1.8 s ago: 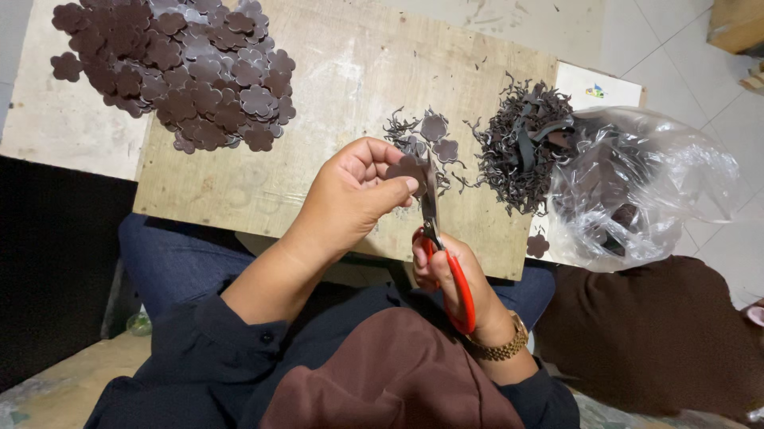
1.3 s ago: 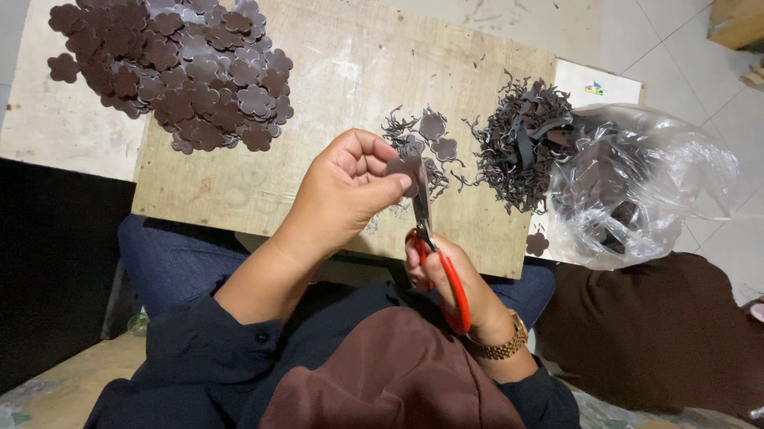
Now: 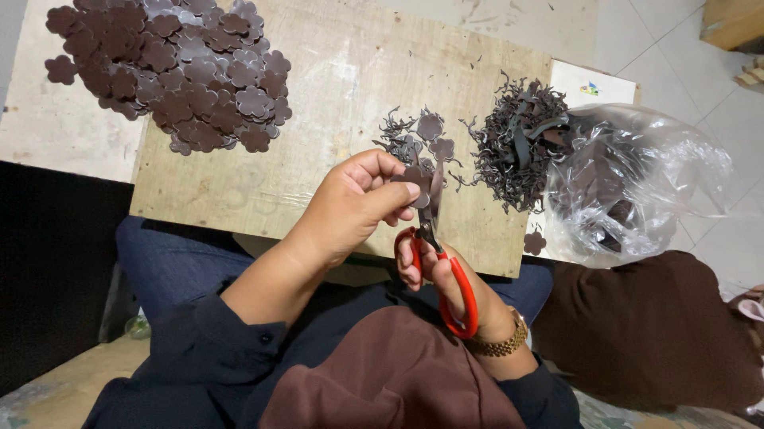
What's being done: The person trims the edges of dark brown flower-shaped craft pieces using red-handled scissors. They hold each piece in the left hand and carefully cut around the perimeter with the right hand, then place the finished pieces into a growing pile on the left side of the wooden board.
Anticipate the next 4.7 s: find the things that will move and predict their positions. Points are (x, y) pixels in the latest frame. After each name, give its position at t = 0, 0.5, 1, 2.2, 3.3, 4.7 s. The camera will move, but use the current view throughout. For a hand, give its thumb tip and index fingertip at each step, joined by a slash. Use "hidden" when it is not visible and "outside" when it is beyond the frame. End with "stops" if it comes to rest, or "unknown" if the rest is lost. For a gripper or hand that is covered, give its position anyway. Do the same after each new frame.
dark brown flower piece: (413, 187) (409, 187) (401, 186) (398, 185) (399, 192) (391, 185)
left hand: (410, 188)/(404, 179) (407, 191)/(404, 188) (400, 188)/(397, 187) (397, 178)/(399, 180) (402, 191)/(400, 190) (401, 184)/(398, 187)
right hand: (445, 264)/(408, 269) (438, 252)/(390, 259) (427, 250)/(399, 265) (423, 247)/(407, 266) (423, 256)/(404, 266) (416, 259)/(401, 263)

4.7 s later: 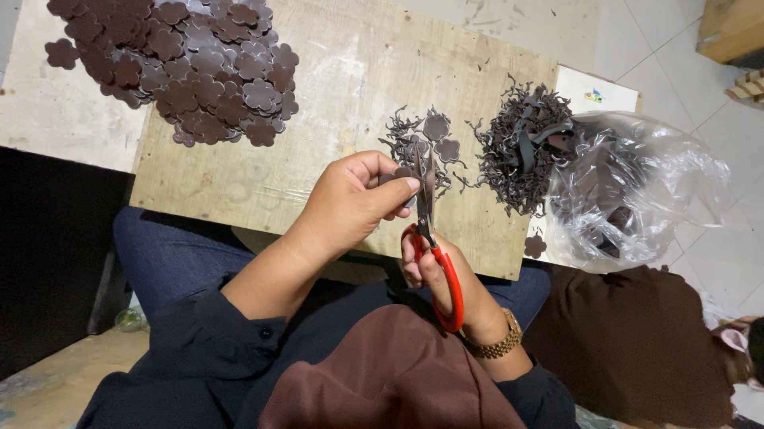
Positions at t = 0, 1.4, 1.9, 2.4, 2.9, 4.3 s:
left hand: (411, 183)/(408, 187) (407, 178)/(410, 180) (401, 177)/(396, 178) (411, 179)/(406, 179) stops
right hand: (425, 259)/(407, 263) (425, 249)/(395, 244) (413, 251)/(382, 249) (431, 250)/(394, 256) (432, 247)/(403, 259) (432, 257)/(407, 269)

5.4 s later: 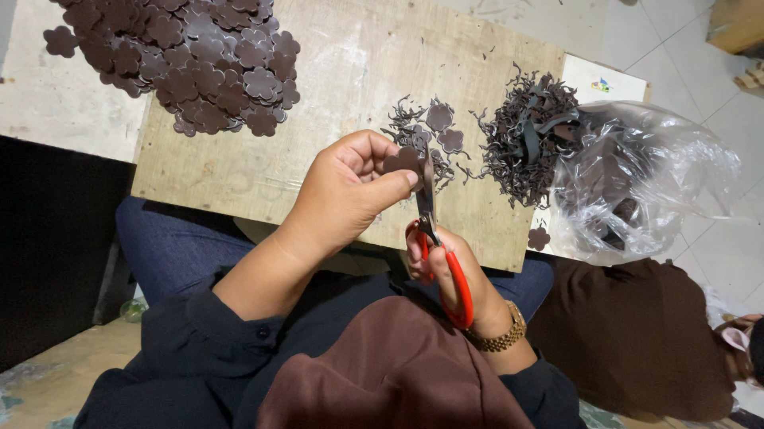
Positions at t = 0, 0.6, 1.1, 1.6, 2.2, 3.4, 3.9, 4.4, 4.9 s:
dark brown flower piece: (402, 167) (412, 175) (415, 173) (413, 172) (412, 170) (418, 182) (422, 190) (422, 184) (419, 189)
left hand: (411, 176)/(404, 161) (420, 185)/(411, 168) (418, 183)/(413, 171) (416, 181)/(409, 165) (416, 181)/(402, 158) (422, 186)/(413, 177) (424, 189)/(418, 188) (420, 184)/(418, 186) (419, 192)/(414, 189)
right hand: (440, 254)/(415, 261) (446, 253)/(415, 258) (452, 265)/(409, 261) (455, 261)/(421, 263) (448, 262)/(413, 260) (447, 258)/(409, 253) (458, 258)/(407, 262) (461, 263)/(403, 262) (448, 253)/(403, 242)

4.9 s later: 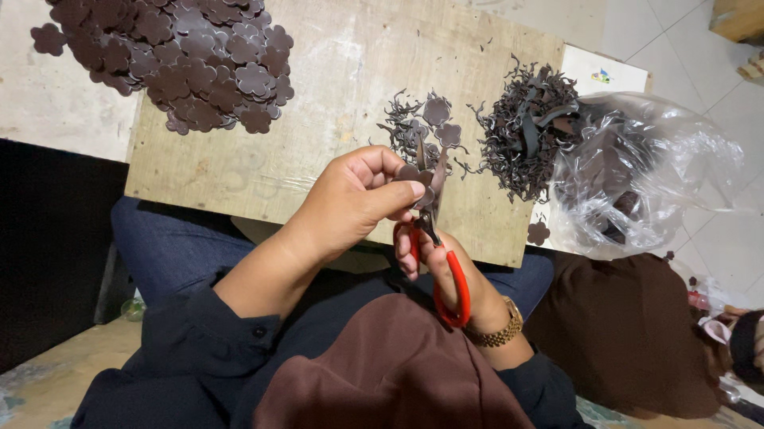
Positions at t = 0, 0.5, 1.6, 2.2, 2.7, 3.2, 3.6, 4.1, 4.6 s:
red-handled scissors: (427, 228) (431, 228) (431, 222) (430, 223) (430, 222) (425, 223) (424, 223) (429, 215) (432, 181)
dark brown flower piece: (414, 186) (420, 193) (419, 183) (412, 182) (399, 173) (400, 180) (399, 180) (382, 181) (358, 177)
left hand: (415, 189)/(409, 185) (420, 193)/(417, 190) (417, 178)/(412, 178) (409, 177)/(405, 175) (397, 168)/(394, 167) (402, 176)/(397, 174) (401, 174)/(396, 172) (386, 174)/(393, 168) (362, 159)/(365, 162)
right hand: (444, 251)/(399, 240) (446, 253)/(399, 250) (437, 237)/(411, 247) (436, 240)/(416, 255) (439, 243)/(418, 257) (434, 243)/(413, 257) (431, 244)/(413, 258) (409, 229)/(425, 221) (427, 202)/(448, 179)

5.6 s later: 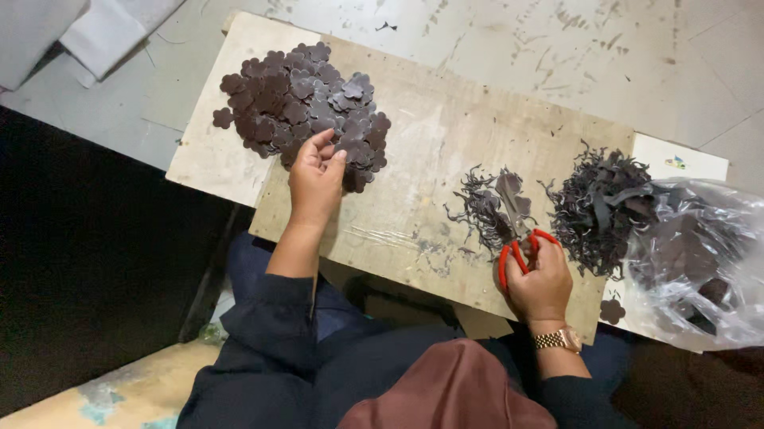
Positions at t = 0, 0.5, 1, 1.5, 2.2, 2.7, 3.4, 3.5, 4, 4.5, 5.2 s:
red-handled scissors: (521, 232) (521, 232) (561, 220) (545, 205) (558, 187) (547, 188) (516, 199) (513, 199) (500, 206) (499, 204) (539, 187)
left hand: (351, 138)/(335, 112) (451, 277)/(424, 197) (485, 253)/(450, 176) (504, 249)/(474, 164) (503, 203)/(495, 171) (492, 203)/(482, 192) (483, 208)/(484, 179) (484, 208)/(483, 179) (478, 211)/(483, 187) (476, 206)/(477, 182) (484, 211)/(488, 186)
right hand: (508, 249)/(528, 233) (512, 249)/(536, 231) (542, 226)/(574, 216) (529, 213)/(558, 195) (539, 191)/(571, 178) (533, 202)/(560, 183) (517, 208)/(536, 186) (517, 211)/(533, 188) (512, 219)/(522, 198) (514, 222)/(522, 196) (528, 208)/(552, 187)

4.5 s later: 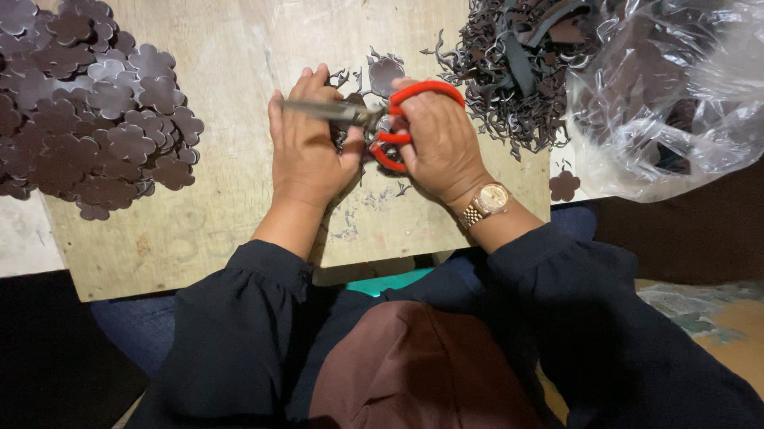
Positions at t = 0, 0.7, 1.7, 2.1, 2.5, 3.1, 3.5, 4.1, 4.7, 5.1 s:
red-handled scissors: (376, 119) (424, 64) (418, 66) (419, 81) (409, 66) (413, 69) (407, 70) (408, 71) (409, 125) (420, 121)
dark brown flower piece: hidden hidden (364, 125) (362, 123) (376, 131) (379, 136) (374, 139) (354, 146) (331, 149) (322, 134)
dark brown flower piece: (386, 75) (386, 75) (386, 75) (386, 75) (383, 75) (375, 100) stops
left hand: (354, 130)/(336, 95) (365, 133)/(353, 96) (371, 138)/(351, 107) (365, 129)/(352, 106) (364, 124)/(351, 119) (363, 128)/(353, 114) (379, 152)/(359, 128) (371, 161)/(351, 131) (341, 144)/(337, 136) (304, 138)/(310, 116)
right hand: (409, 132)/(400, 95) (423, 101)/(442, 58) (419, 101)/(434, 63) (425, 115)/(432, 71) (415, 101)/(428, 63) (415, 105)/(428, 65) (406, 99)/(421, 56) (405, 98)/(425, 51) (407, 137)/(402, 99) (414, 141)/(419, 101)

